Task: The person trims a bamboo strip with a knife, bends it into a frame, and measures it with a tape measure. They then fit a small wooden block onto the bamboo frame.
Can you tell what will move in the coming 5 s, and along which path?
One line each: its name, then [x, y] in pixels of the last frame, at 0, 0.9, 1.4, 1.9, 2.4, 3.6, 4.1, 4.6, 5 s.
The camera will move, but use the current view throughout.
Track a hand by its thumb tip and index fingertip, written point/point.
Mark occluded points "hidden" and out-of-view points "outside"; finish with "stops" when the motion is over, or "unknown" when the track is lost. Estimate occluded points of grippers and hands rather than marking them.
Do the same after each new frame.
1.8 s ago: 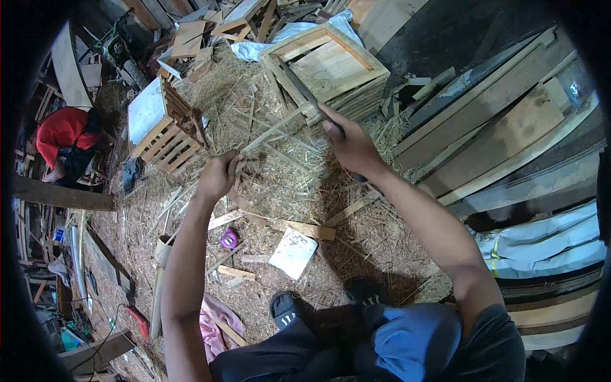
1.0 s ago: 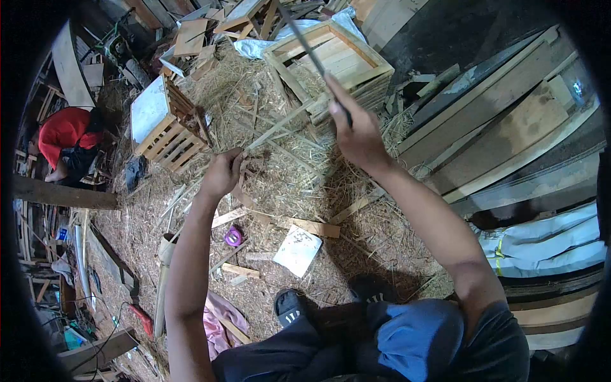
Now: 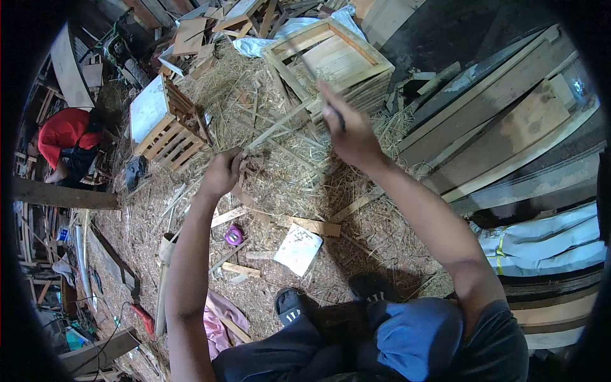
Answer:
long dark machete knife: [322, 91] [325, 62] [320, 67] [319, 79] [316, 104] [325, 104] stops
left hand: [241, 151]/[240, 155] [238, 153]/[241, 151] [241, 152]/[242, 154] [242, 151]/[241, 155] [243, 152]/[239, 160] [237, 150]/[237, 142] [237, 145]/[236, 139] [237, 145]/[234, 138] [240, 148]/[241, 144]
right hand: [331, 105]/[327, 76] [330, 90]/[328, 58] [329, 96]/[323, 69] [326, 108]/[321, 87] [325, 113]/[322, 87] [337, 125]/[332, 101] [337, 127]/[332, 101] [335, 127]/[330, 102] [333, 122]/[328, 98]

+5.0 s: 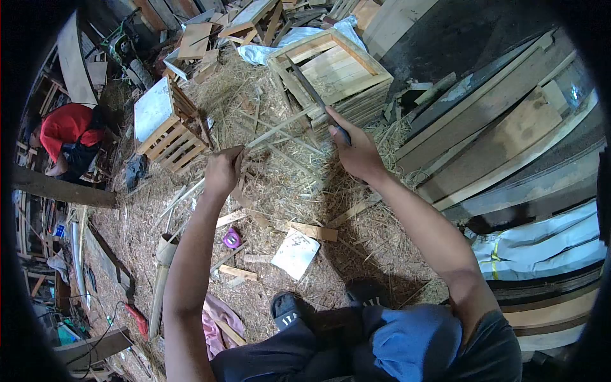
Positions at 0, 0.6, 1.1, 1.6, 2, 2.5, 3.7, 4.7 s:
long dark machete knife: [326, 112] [323, 91] [323, 87] [334, 106] [325, 94] [319, 89] [321, 102] [321, 115]
right hand: [334, 128]/[330, 105] [334, 111]/[330, 84] [334, 110]/[329, 82] [342, 119]/[339, 99] [333, 119]/[329, 94] [326, 112]/[323, 86] [330, 120]/[328, 93] [329, 128]/[322, 105]

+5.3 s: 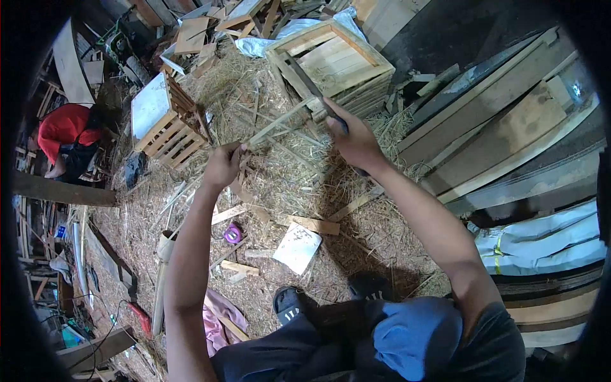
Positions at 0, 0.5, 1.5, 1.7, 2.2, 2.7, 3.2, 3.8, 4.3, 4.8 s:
long dark machete knife: [326, 106] [360, 172] [368, 200] stops
thin bamboo strip: [254, 140] [227, 156] [268, 158] [272, 154] [287, 150] [294, 144] [286, 153] [227, 221] [219, 221] [196, 210]
left hand: [244, 143]/[241, 149] [221, 155]/[225, 168] [252, 164]/[251, 164] [252, 162]/[249, 163] [247, 168]/[232, 175] [243, 159]/[231, 166] [213, 187]/[213, 190] [171, 275]/[174, 269] [172, 279]/[174, 276] [156, 258]/[158, 250]
right hand: [331, 119]/[329, 96] [381, 196]/[388, 187] [336, 122]/[332, 126] [346, 120]/[339, 121] [363, 117]/[360, 115] [375, 114]/[375, 117] [377, 107]/[371, 108] [283, 161]/[281, 163] [270, 161]/[269, 162] [248, 153]/[248, 155]

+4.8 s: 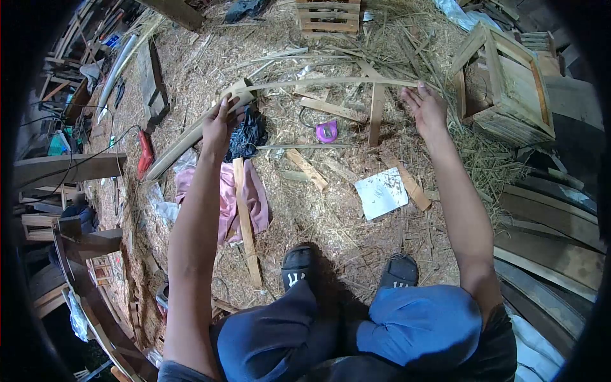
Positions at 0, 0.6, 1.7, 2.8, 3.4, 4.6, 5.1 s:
thin bamboo strip: [323, 81] [328, 81] [332, 78] [331, 77] [330, 77] [343, 124] [343, 124]
angled wooden frame with three bamboo rods: [378, 90] [378, 90] [378, 90] [378, 90] [378, 90] [378, 90] [369, 67]
left hand: [225, 97]/[231, 91] [237, 91]/[236, 87] [234, 90]/[234, 85] [235, 91]/[234, 84] [234, 89]/[236, 85] [246, 132]/[246, 135] [266, 147]/[264, 139]
right hand: [420, 80]/[414, 80] [414, 82]/[410, 82] [415, 80]/[413, 76] [415, 78]/[412, 76] [412, 79]/[409, 76] [390, 125]/[393, 112] [371, 94]/[372, 97]

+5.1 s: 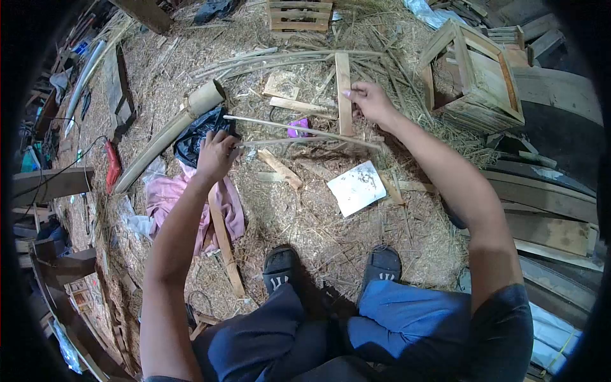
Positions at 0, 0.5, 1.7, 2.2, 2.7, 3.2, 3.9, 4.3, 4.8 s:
angled wooden frame with three bamboo rods: [342, 63] [346, 27] outside outside [332, 46] [303, 51] [303, 41] [303, 41] [295, 43]
left hand: [238, 149]/[235, 140] [212, 107]/[207, 102] [117, 133]/[125, 123] [154, 101]/[164, 92] [231, 77]/[216, 56] [229, 83]/[225, 79] [261, 99]/[259, 84] [266, 103]/[265, 97] [262, 98]/[262, 82]
right hand: [344, 90]/[345, 93] [363, 54]/[358, 41] [385, 24]/[373, 21] [434, 9]/[415, 0] [384, 60]/[367, 60] [377, 48]/[366, 49] [390, 49]/[388, 55] [395, 45]/[392, 55] [408, 51]/[400, 47]

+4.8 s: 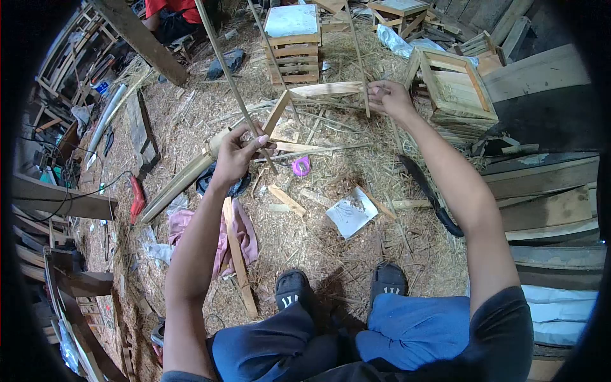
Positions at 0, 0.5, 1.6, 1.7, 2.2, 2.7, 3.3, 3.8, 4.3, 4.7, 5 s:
angled wooden frame with three bamboo rods: [288, 94] [296, 103] [301, 108] [300, 106] [302, 107] [303, 108] [307, 98] [306, 91] [301, 77] [300, 79] [295, 83]
left hand: [265, 134]/[265, 124] [257, 140]/[259, 138] [262, 154]/[260, 154] [260, 153]/[260, 153] [262, 154]/[261, 153] [256, 135]/[270, 130] [260, 130]/[266, 129] [263, 129]/[266, 126] [289, 138]/[287, 131] [300, 153]/[300, 144] [300, 159]/[300, 151]
right hand: [373, 86]/[367, 84] [371, 84]/[364, 86] [363, 80]/[357, 84] [362, 80]/[357, 85] [363, 79]/[359, 85] [373, 78]/[369, 84] [375, 77]/[374, 84] [376, 74]/[372, 82] [375, 76]/[374, 82] [375, 75]/[375, 85] [370, 75]/[369, 81]

